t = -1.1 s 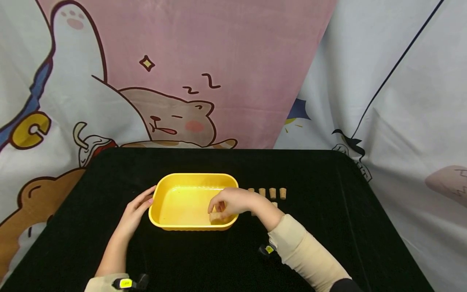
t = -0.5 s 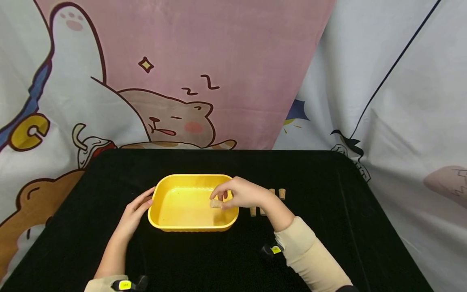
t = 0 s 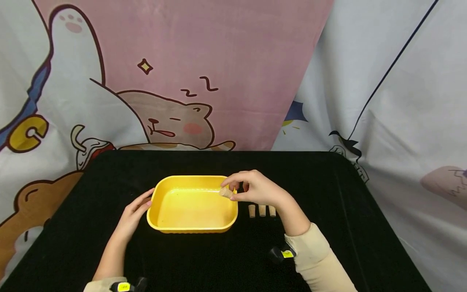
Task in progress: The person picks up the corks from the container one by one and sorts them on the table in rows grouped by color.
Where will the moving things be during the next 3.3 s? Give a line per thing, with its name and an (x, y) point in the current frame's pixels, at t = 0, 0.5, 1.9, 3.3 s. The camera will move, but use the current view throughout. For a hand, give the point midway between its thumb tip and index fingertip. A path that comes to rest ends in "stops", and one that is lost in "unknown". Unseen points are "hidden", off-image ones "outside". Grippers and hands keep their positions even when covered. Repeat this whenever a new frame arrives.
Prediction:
tan cork stopper: (226, 192) (252, 187) (285, 206) (283, 209)
right hand: (231, 194) (258, 190) (293, 205) (290, 210)

